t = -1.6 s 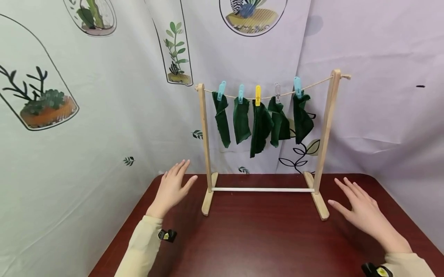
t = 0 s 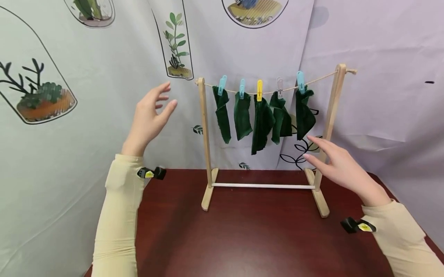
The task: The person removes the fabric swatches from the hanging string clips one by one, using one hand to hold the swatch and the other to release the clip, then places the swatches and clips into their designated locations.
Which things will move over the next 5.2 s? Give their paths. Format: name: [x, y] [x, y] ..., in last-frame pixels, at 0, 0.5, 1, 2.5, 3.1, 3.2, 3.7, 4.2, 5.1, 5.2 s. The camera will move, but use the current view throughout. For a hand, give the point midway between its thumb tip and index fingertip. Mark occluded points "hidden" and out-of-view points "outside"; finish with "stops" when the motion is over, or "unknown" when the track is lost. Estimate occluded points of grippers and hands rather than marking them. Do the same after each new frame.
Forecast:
light blue clothespin: [222, 85] [222, 85] [222, 85] [222, 86] [220, 85] [220, 86] [219, 90] [219, 92] [213, 86] [212, 92]
narrow dark green fabric swatch: [222, 115] [222, 115] [222, 115] [223, 117] [224, 119] [224, 120] [226, 122] [226, 123] [228, 131] [227, 132]
left hand: [168, 89] [157, 41] [195, 47] [225, 83] [219, 83] [219, 83] [217, 85] [217, 86] [210, 80] [209, 86]
right hand: [305, 147] [284, 124] [257, 108] [222, 99] [220, 95] [220, 96] [220, 98] [221, 99] [224, 110] [224, 112]

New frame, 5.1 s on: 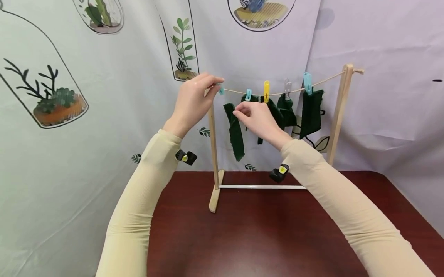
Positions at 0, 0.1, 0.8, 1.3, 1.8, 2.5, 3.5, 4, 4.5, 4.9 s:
light blue clothespin: [221, 88] [220, 94] [200, 117] [181, 131] [167, 140] [165, 145] [178, 163] [184, 174] [189, 184] [196, 189]
narrow dark green fabric swatch: [235, 132] [235, 133] [265, 140] [300, 140] [333, 143] [351, 153] [353, 174] [351, 188] [350, 193] [348, 194]
left hand: [218, 82] [218, 88] [197, 112] [175, 128] [159, 136] [159, 142] [173, 160] [179, 171] [185, 180] [192, 186]
right hand: [231, 111] [232, 113] [264, 122] [303, 120] [342, 123] [361, 133] [364, 157] [358, 173] [356, 179] [351, 178]

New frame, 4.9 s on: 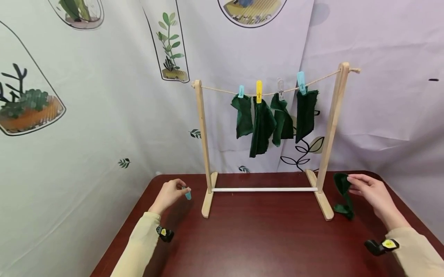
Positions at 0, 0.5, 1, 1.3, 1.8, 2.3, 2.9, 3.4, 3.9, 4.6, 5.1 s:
light blue clothespin: [187, 194] [192, 202] [194, 201] [195, 201] [197, 201] [202, 201] stops
narrow dark green fabric swatch: [344, 195] [343, 199] [339, 200] [338, 202] [338, 207] stops
left hand: [183, 190] [189, 197] [192, 197] [193, 197] [196, 197] [200, 195] stops
right hand: [346, 180] [340, 187] [339, 190] [336, 192] [328, 193] stops

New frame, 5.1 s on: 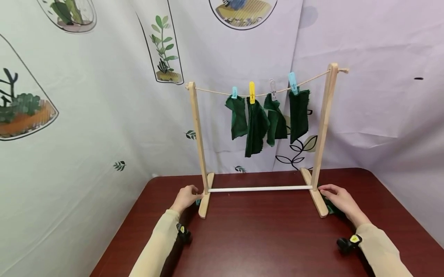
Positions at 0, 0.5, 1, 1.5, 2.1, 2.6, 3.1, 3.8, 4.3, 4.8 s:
left hand: [196, 196] [191, 184] [185, 161] [184, 137] [195, 116] [203, 104] [218, 94] [232, 90] [235, 88] [231, 85]
right hand: [320, 191] [322, 179] [325, 154] [317, 133] [287, 116] [265, 113] [250, 104] [241, 97] stops

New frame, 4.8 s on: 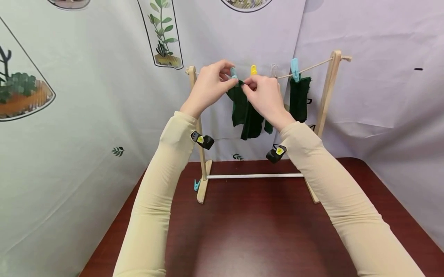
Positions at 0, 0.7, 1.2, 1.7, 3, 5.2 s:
light blue clothespin: [234, 75] [236, 77] [238, 78] [239, 76] [196, 86] [170, 161]
wide dark green fabric swatch: [239, 104] [240, 102] [241, 101] [241, 106] [274, 105] hidden
left hand: [233, 72] [234, 76] [237, 76] [235, 74] [193, 76] [166, 161]
right hand: [241, 82] [241, 84] [242, 83] [242, 84] [280, 80] unknown

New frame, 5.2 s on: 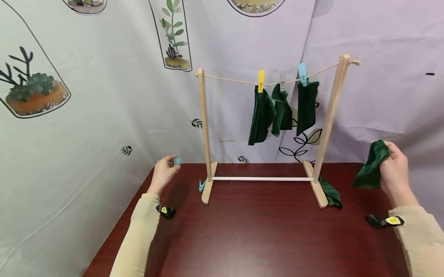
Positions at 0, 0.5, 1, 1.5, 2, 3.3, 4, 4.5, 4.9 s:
light blue clothespin: [177, 162] [179, 170] [181, 176] [184, 177] [186, 178] [187, 180] stops
wide dark green fabric swatch: hidden [372, 182] [362, 184] [354, 185] [348, 186] stops
left hand: [173, 161] [175, 170] [175, 177] [178, 178] [181, 179] [182, 181] [182, 180] [179, 178] [177, 172]

